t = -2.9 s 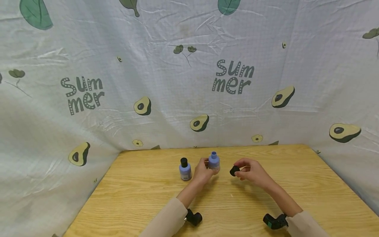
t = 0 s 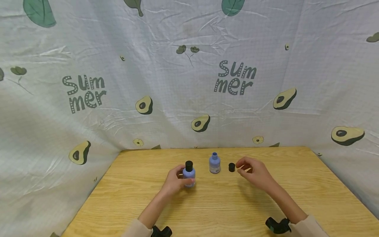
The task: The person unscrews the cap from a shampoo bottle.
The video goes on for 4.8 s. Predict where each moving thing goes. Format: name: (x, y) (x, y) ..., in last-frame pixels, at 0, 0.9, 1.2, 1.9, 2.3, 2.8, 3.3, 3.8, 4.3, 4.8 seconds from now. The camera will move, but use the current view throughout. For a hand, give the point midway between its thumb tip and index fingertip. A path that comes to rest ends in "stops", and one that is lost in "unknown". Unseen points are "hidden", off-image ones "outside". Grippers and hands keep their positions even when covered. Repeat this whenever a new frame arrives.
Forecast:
blue shampoo bottle with black cap: (189, 175) (210, 190) (211, 191) stops
left hand: (190, 173) (213, 189) (214, 192) (216, 193) stops
right hand: (234, 169) (223, 182) (223, 181) (217, 183) (216, 184) stops

